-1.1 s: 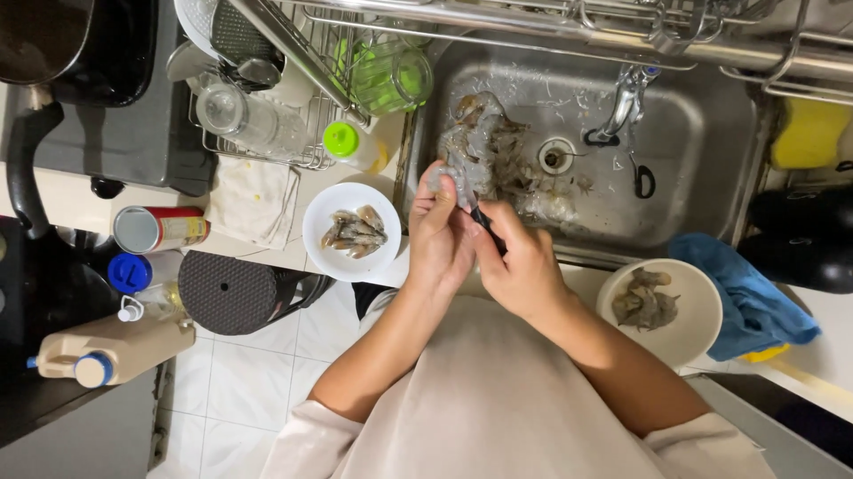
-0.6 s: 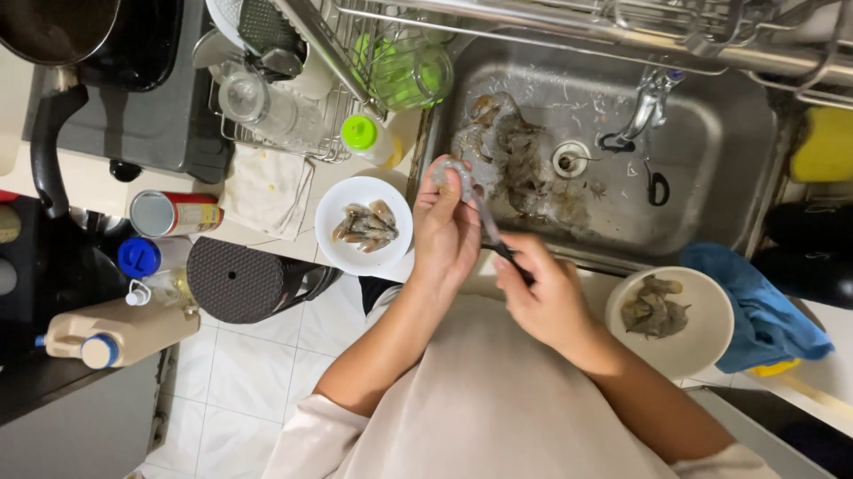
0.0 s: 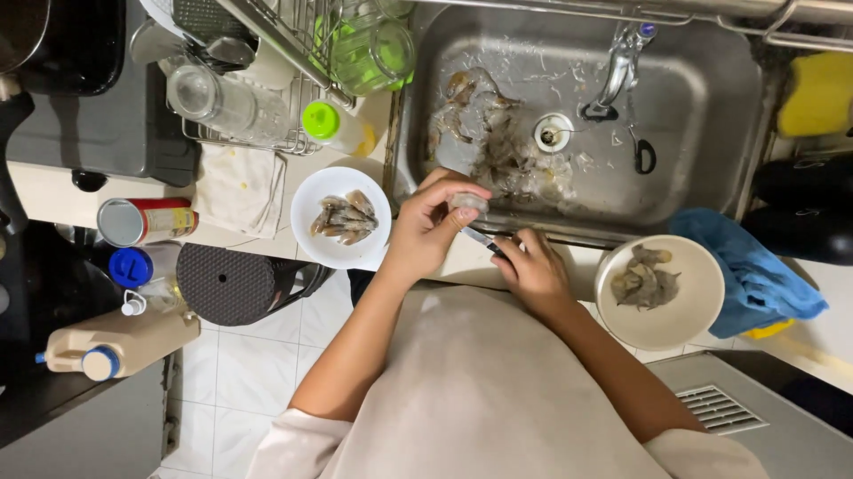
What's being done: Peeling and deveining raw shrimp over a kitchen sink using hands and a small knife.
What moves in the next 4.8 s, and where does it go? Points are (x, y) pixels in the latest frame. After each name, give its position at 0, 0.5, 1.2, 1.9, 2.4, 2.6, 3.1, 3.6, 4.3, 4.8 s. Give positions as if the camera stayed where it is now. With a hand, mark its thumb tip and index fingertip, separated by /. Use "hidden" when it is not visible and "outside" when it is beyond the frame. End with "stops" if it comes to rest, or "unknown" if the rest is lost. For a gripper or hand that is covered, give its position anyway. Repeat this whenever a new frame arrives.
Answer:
peeled raw shrimp: (468, 202) (489, 211) (502, 205) (504, 210) (498, 205) (495, 208) (496, 206) (497, 209) (495, 213) (491, 213)
left hand: (479, 211)/(487, 195) (505, 221)/(503, 201) (501, 199)/(516, 186) (505, 201)/(526, 193) (495, 204)/(510, 193) (495, 207)/(506, 193) (494, 206)/(506, 193) (497, 209)/(505, 197) (496, 213)/(506, 200) (496, 217)/(503, 201)
right hand: (498, 256)/(497, 242) (507, 216)/(506, 205) (524, 206)/(514, 206) (515, 210)/(515, 207) (533, 201)/(528, 205) (510, 213)/(515, 200) (519, 206)/(516, 209) (520, 209)/(521, 202) (514, 218)/(520, 220) (527, 221)/(530, 222)

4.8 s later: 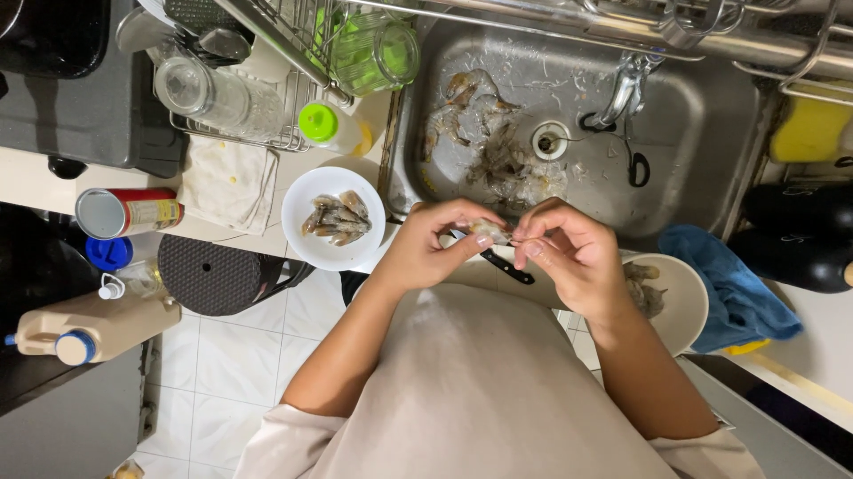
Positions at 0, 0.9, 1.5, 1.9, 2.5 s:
left hand: (494, 236)/(502, 221) (491, 216)/(506, 200) (498, 221)/(509, 202) (488, 222)/(503, 211) (486, 217)/(499, 206)
right hand: (525, 241)/(528, 242) (514, 228)/(515, 204) (516, 214)/(504, 221) (516, 218)/(511, 233) (511, 225)/(509, 230)

